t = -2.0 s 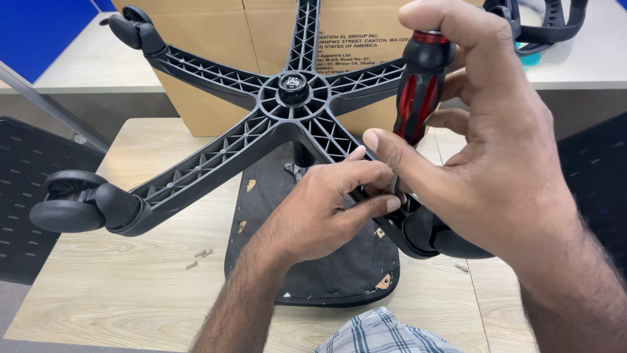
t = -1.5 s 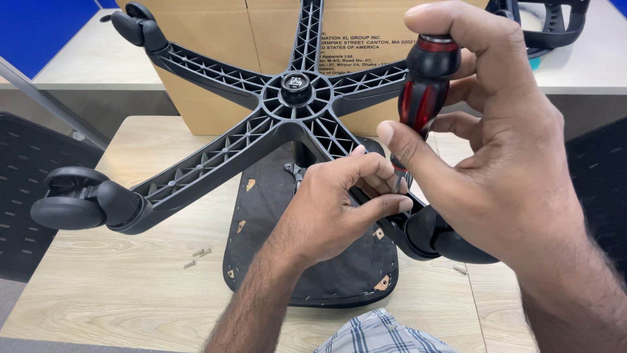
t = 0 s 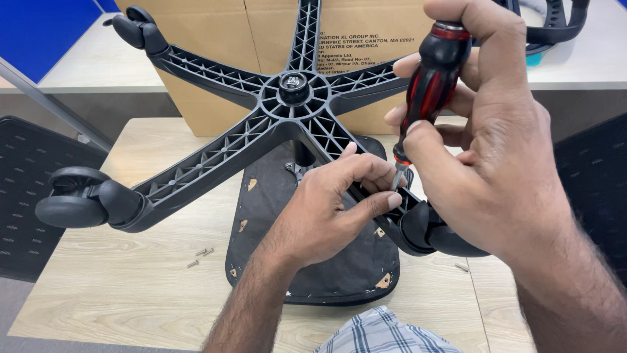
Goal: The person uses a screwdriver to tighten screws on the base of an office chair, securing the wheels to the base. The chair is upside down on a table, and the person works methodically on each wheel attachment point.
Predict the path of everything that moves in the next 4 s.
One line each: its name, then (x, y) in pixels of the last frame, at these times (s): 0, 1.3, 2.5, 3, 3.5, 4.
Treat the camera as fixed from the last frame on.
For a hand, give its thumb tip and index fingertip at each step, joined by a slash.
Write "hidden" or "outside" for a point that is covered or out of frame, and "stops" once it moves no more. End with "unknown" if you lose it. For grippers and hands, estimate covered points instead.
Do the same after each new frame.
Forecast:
red and black screwdriver: (428, 96) (395, 100) (410, 92) (409, 92) (404, 97) (406, 97)
left hand: (393, 203)/(394, 191) (388, 187)/(384, 182) (393, 167)/(384, 167) (390, 179)/(393, 172) (397, 183)/(386, 173) (392, 184)/(393, 180)
right hand: (414, 122)/(440, 15) (378, 117)/(395, 26) (387, 116)/(411, 19) (399, 120)/(417, 14) (380, 130)/(406, 19) (377, 132)/(409, 17)

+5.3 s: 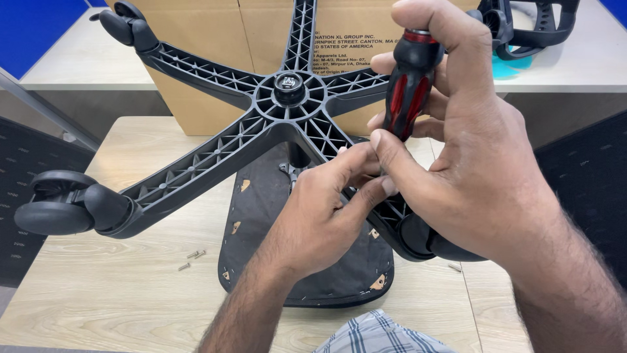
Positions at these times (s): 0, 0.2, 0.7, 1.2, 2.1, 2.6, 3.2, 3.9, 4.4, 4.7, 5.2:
red and black screwdriver: (407, 98) (409, 95) (409, 100) (393, 103) (452, 69) (436, 95) (423, 93) (419, 87) (412, 92) (428, 84) (430, 83)
left hand: (388, 185)/(393, 171) (388, 185)/(394, 174) (392, 199)/(385, 183) (384, 197)/(381, 182) (410, 180)/(413, 168) (414, 186)/(407, 169) (396, 169)/(393, 154) (394, 179)/(403, 161) (403, 183)/(394, 170) (392, 169)/(409, 154) (395, 176)/(397, 168)
right hand: (387, 132)/(410, 20) (383, 132)/(415, 12) (390, 135)/(413, 23) (368, 138)/(394, 24) (428, 105)/(498, 23) (416, 110)/(454, 22) (379, 129)/(426, 18) (382, 131)/(433, 8) (392, 110)/(408, 9) (404, 103)/outside (394, 117)/outside

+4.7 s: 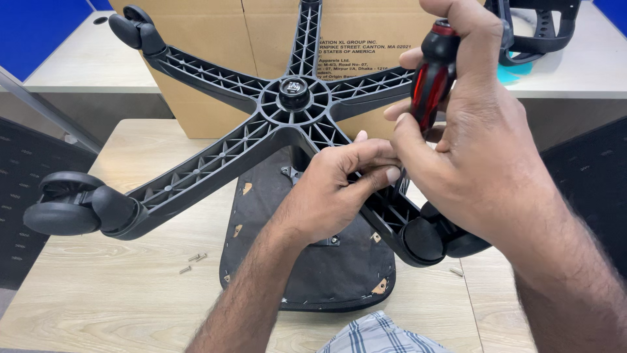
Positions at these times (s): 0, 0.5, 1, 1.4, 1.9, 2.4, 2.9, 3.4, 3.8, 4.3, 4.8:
red and black screwdriver: (430, 90) (432, 90) (418, 94) (412, 99) (424, 98) (422, 97) (421, 102) (422, 97) (415, 102) (429, 100) (425, 101)
left hand: (395, 173)/(412, 158) (398, 179)/(400, 172) (396, 176)/(409, 165) (406, 181)/(387, 173) (402, 179)/(404, 169) (400, 181)/(413, 162) (408, 187)/(395, 160) (397, 179)/(404, 177) (407, 190)/(388, 179) (401, 186)/(398, 181) (396, 185)/(403, 181)
right hand: (407, 108)/(429, 8) (397, 122)/(446, 10) (396, 126)/(431, 20) (382, 128)/(419, 26) (389, 126)/(425, 26) (397, 128)/(429, 24) (384, 134)/(421, 29) (391, 132)/(429, 23) (384, 132)/(424, 29) (394, 126)/(434, 30) (390, 131)/(429, 30)

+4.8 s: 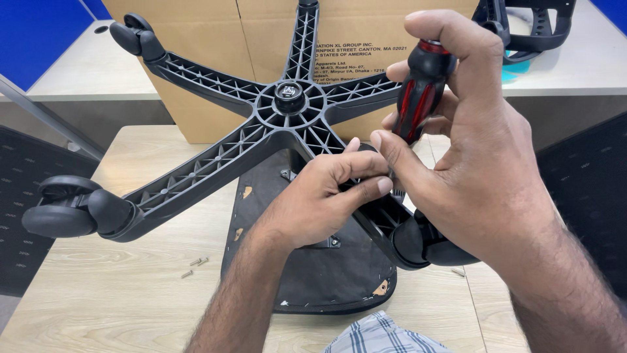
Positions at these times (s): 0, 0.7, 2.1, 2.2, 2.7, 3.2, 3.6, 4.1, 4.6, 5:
red and black screwdriver: (418, 102) (410, 102) (409, 104) (409, 104) (410, 100) (405, 104) (405, 107) (408, 104) (404, 106) (411, 101)
left hand: (392, 185)/(399, 182) (391, 185)/(394, 187) (389, 189)/(393, 187) (381, 183)/(390, 186) (386, 187)/(392, 190) (401, 193)/(385, 181) (395, 189)/(397, 172) (393, 187)/(397, 181) (394, 187)/(383, 181) (389, 184)/(396, 179)
right hand: (384, 132)/(420, 31) (382, 135)/(414, 26) (381, 137)/(416, 32) (381, 138)/(416, 31) (383, 137)/(412, 27) (377, 133)/(410, 32) (382, 138)/(410, 35) (384, 134)/(408, 31) (379, 138)/(407, 33) (386, 134)/(416, 28)

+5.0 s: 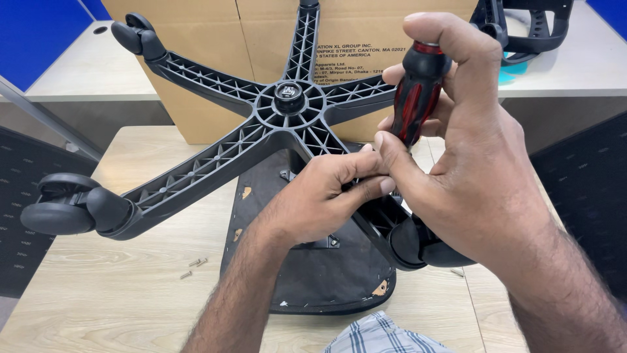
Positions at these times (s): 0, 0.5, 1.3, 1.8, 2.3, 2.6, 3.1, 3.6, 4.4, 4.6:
red and black screwdriver: (415, 102) (414, 103) (415, 103) (423, 81) (395, 101) (399, 101) (402, 101) (395, 110) (397, 105) (400, 103)
left hand: (391, 184)/(398, 180) (399, 188)/(379, 182) (397, 199)/(383, 187) (387, 195)/(384, 179) (381, 192)/(381, 179) (389, 185)/(381, 180) (386, 178)/(392, 171) (387, 187)/(380, 178) (387, 187)/(379, 183) (380, 182)/(384, 180)
right hand: (389, 134)/(421, 30) (382, 133)/(418, 29) (389, 131)/(422, 32) (394, 108)/(449, 28) (371, 122)/(390, 30) (377, 133)/(393, 34) (378, 130)/(400, 27) (374, 139)/(395, 37) (373, 138)/(397, 32) (376, 137)/(397, 30)

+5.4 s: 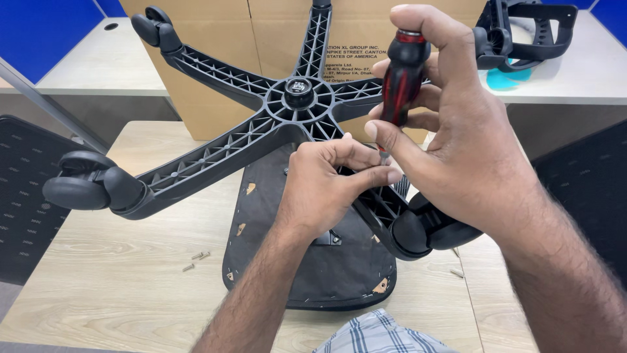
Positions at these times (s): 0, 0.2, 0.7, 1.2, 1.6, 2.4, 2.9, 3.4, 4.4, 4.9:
red and black screwdriver: (400, 90) (399, 92) (399, 95) (394, 94) (391, 92) (397, 95) (401, 100) (397, 98) (391, 104) (390, 106)
left hand: (394, 177)/(381, 170) (399, 182)/(379, 170) (389, 178)/(381, 170) (384, 174)/(388, 166) (392, 186)/(384, 167) (389, 178)/(389, 169) (393, 182)/(392, 171) (397, 184)/(375, 177) (394, 181)/(385, 179) (395, 178)/(370, 177)
right hand: (374, 121)/(402, 21) (376, 120)/(403, 24) (377, 116)/(405, 24) (389, 108)/(394, 24) (382, 106)/(387, 26) (396, 108)/(391, 22) (372, 110)/(384, 33) (378, 109)/(386, 36) (389, 117)/(387, 35) (370, 119)/(383, 36)

